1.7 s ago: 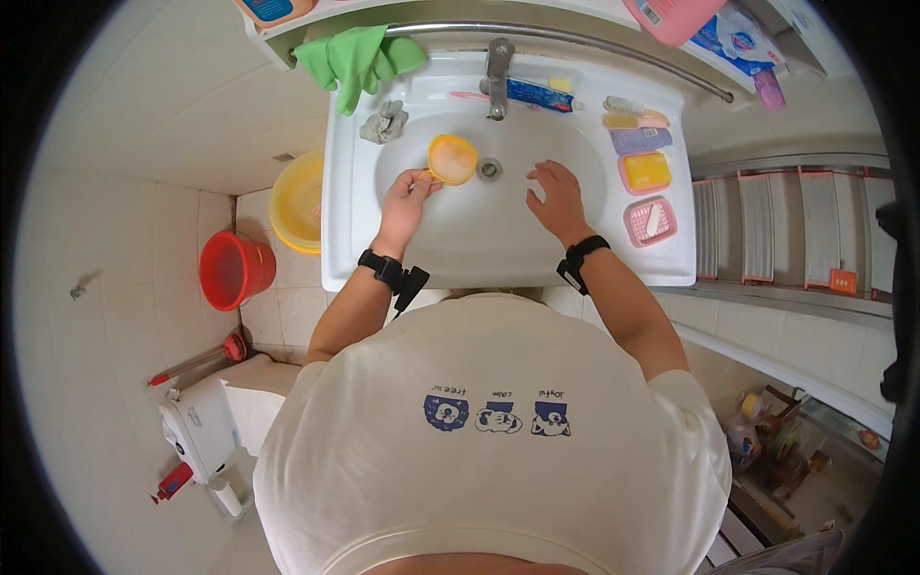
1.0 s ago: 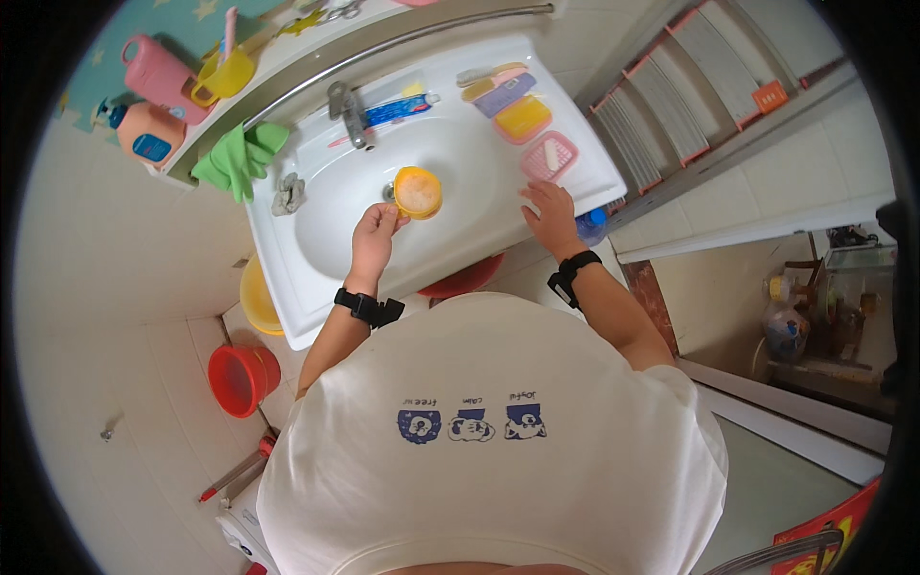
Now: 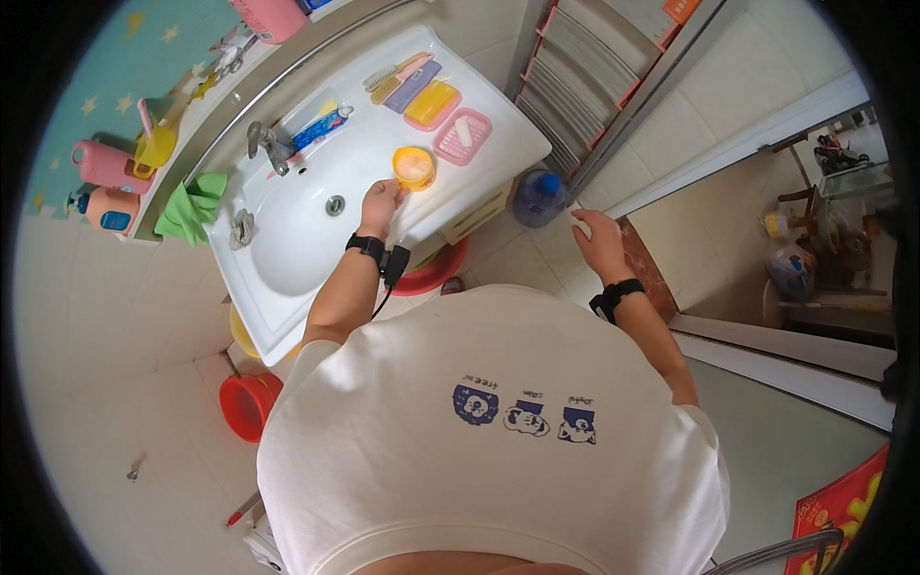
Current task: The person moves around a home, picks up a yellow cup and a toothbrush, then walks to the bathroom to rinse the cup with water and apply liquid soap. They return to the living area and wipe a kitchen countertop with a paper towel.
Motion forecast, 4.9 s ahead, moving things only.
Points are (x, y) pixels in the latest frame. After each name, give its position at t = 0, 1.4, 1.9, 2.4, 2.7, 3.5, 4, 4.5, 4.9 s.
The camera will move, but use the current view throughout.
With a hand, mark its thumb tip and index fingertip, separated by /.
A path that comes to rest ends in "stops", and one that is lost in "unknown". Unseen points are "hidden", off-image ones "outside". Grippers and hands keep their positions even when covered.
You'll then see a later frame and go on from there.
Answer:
left hand: (396, 182)/(400, 182) (671, 254)/(684, 232) (739, 230)/(746, 215) (781, 216)/(786, 203) (782, 185)/(784, 172) (746, 78)/(739, 64) (693, 37)/(680, 27) (626, 14)/(612, 7) outside
right hand: (577, 227)/(577, 218) (686, 347)/(689, 343) (741, 312)/(743, 307) (774, 258)/(781, 249) (781, 228)/(786, 219) (772, 133)/(775, 133) (731, 65)/(728, 59) (655, 7)/outside outside

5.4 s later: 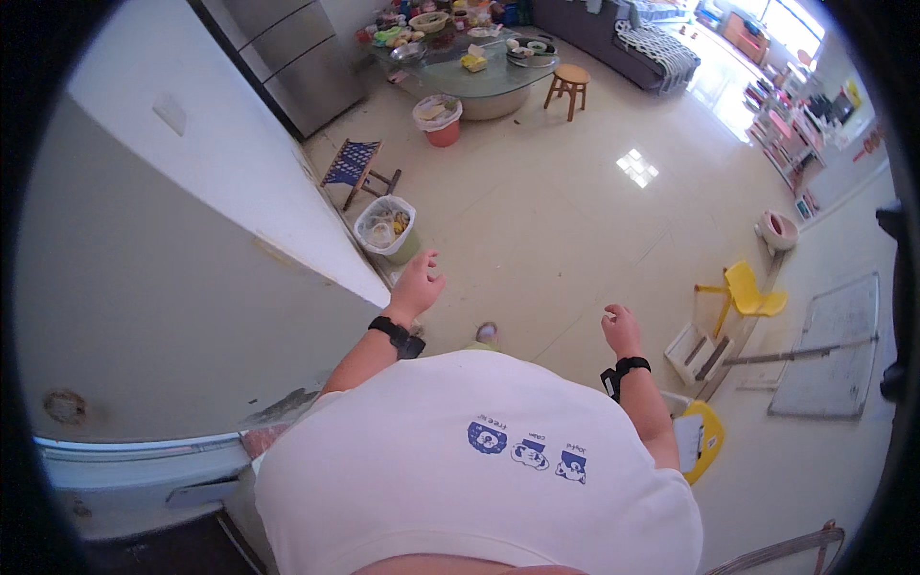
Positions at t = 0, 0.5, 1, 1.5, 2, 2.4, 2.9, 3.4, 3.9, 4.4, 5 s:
left hand: (443, 278)/(436, 255) (483, 160)/(477, 146) (467, 128)/(456, 123) (433, 92)/(422, 91) (425, 76)/(414, 76) (410, 76)/(399, 76) (395, 86)/(383, 88) (388, 89)/(376, 94) (390, 107)/(378, 113) (387, 112)/(375, 119) (413, 126)/(403, 137)
right hand: (606, 317)/(608, 310) (632, 235)/(635, 235) (593, 131)/(591, 130) (518, 74)/(515, 74) (499, 59)/(495, 61) (475, 52)/(474, 55) (464, 57)/(463, 59) (441, 58)/(442, 61) (427, 57)/(426, 61) (414, 64)/(412, 68) (398, 84)/(397, 89)

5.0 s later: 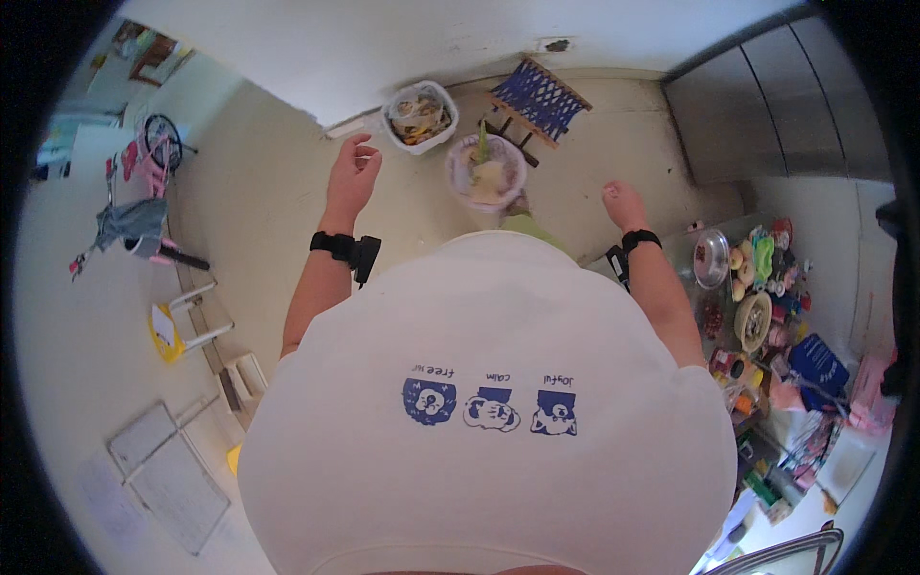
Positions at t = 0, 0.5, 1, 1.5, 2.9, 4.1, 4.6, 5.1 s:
paper tissue: (646, 349) (646, 349) (646, 349) (646, 349) (646, 349) (646, 349) (633, 340) (688, 335)
left hand: (378, 156)/(369, 139) (362, 173)/(348, 161) (355, 158)/(338, 149) (353, 124)/(337, 112) (603, 129)/(616, 122) (704, 210)/(709, 214) (691, 213)/(693, 215) (688, 271)/(690, 276)
right hand: (607, 188)/(606, 187) (575, 153)/(573, 150) (559, 119)/(557, 118) (562, 114)/(562, 114) (577, 285)/(576, 289) (624, 327)/(624, 333) (620, 327)/(618, 337) (662, 315)/(672, 317)

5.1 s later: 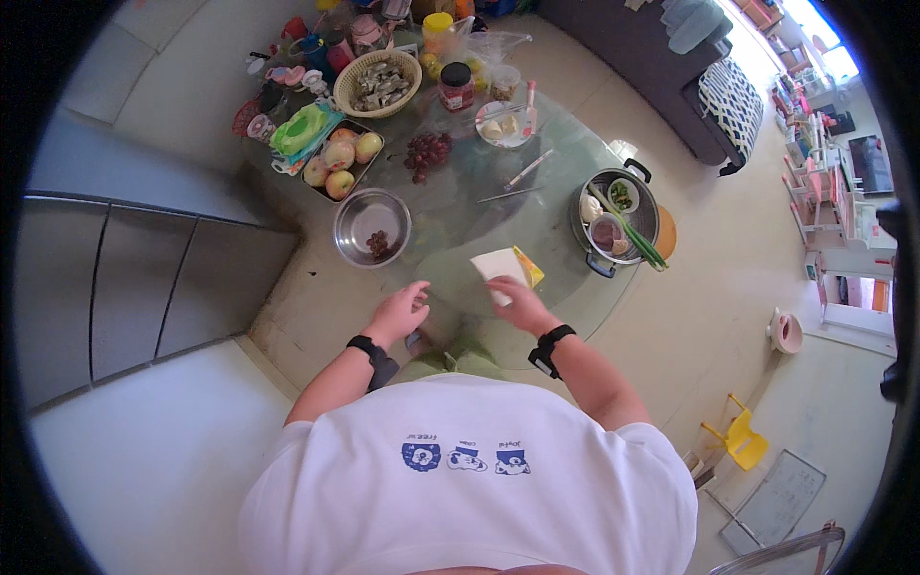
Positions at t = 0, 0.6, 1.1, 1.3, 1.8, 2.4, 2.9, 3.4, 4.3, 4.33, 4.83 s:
paper tissue: (499, 270) (471, 313) (438, 311) (442, 316) (418, 305) (452, 299) (414, 276) (455, 277) hidden hidden hidden
left hand: (427, 310)/(425, 289) (470, 294)/(477, 278) (435, 301)/(433, 276) (423, 292)/(425, 276) (420, 288)/(426, 276) (447, 320)/(441, 310) (413, 292)/(410, 284) (422, 307)/(418, 294) (419, 320)/(414, 311) (421, 317)/(416, 308) (446, 278)/(442, 273)
right hand: (496, 306)/(487, 285) (470, 324)/(455, 308) (453, 316)/(435, 307) (448, 300)/(427, 287) (422, 318)/(412, 272) (446, 327)/(446, 321) (450, 290)/(440, 275) (456, 280)/(460, 275) (524, 343)/(528, 346) (526, 343)/(530, 347) (545, 346)/(552, 342)

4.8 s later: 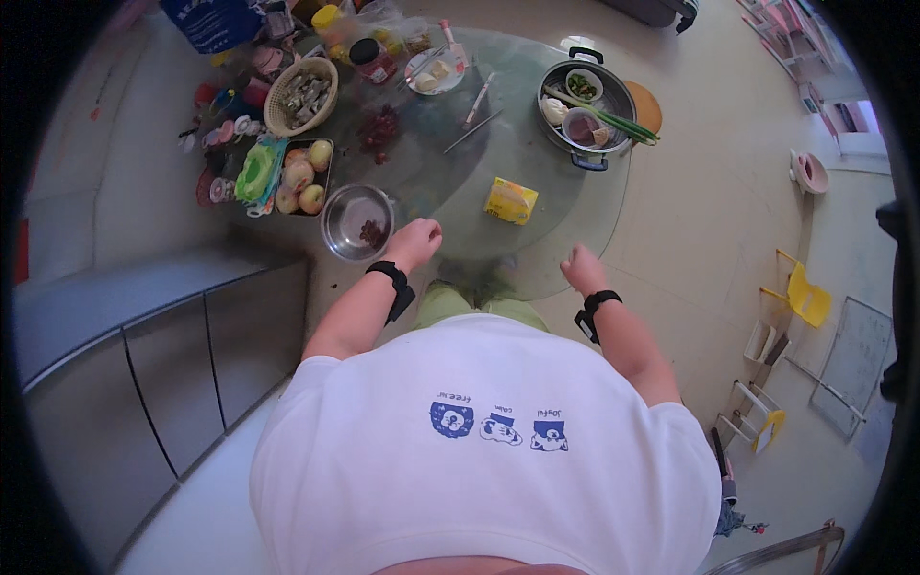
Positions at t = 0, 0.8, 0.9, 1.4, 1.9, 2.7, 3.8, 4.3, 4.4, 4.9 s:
metal chopstick: (471, 132) (475, 130) (474, 132) (464, 169) (596, 210) (752, 398) (701, 529) outside outside outside
left hand: (439, 238)/(435, 234) (449, 163)/(447, 154) (450, 164)/(447, 158) (449, 218)/(443, 216) (550, 238)/(547, 234) (729, 380)/(728, 374) (710, 508)/(710, 505) (654, 569)/(654, 566) (648, 574)/(648, 571) outside
right hand: (567, 262)/(573, 256) (549, 345)/(555, 362) (547, 342)/(552, 363) (546, 332)/(547, 352) (594, 357)/(602, 344) (645, 458)/(640, 454) (644, 526)/(639, 524) (588, 544)/(584, 543) (582, 553)/(578, 551) outside

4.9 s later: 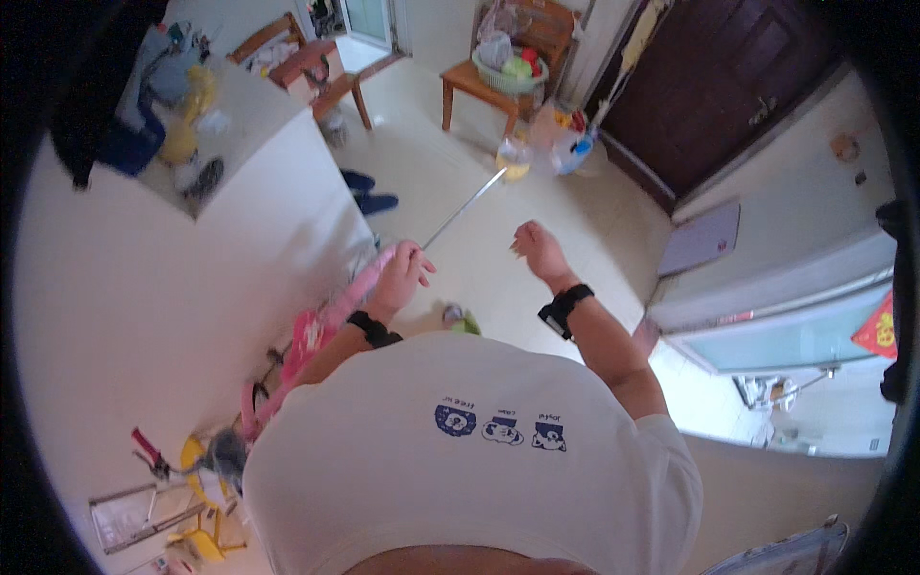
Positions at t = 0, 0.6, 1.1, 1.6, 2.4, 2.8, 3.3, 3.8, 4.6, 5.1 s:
paper tissue: (516, 249) (477, 84) (412, 38) (385, 18) (359, 0) hidden hidden hidden hidden hidden
metal chopstick: (461, 211) (480, 38) (375, 17) outside outside outside (262, 11) (223, 54) (210, 94) (210, 61)
left hand: (420, 254)/(421, 253) (469, 86)/(471, 88) (393, 40)/(393, 49) (376, 3)/(379, 8) outside outside (278, 15)/(281, 18) (235, 54)/(240, 58) (222, 93)/(221, 97) (223, 57)/(218, 60)
right hand: (518, 235)/(517, 239) (474, 71)/(474, 79) (404, 30)/(407, 30) (375, 2)/(378, 12) outside outside (298, 7)/(300, 8) (261, 25)/(264, 24) (239, 41)/(239, 42) (238, 42)/(240, 44)

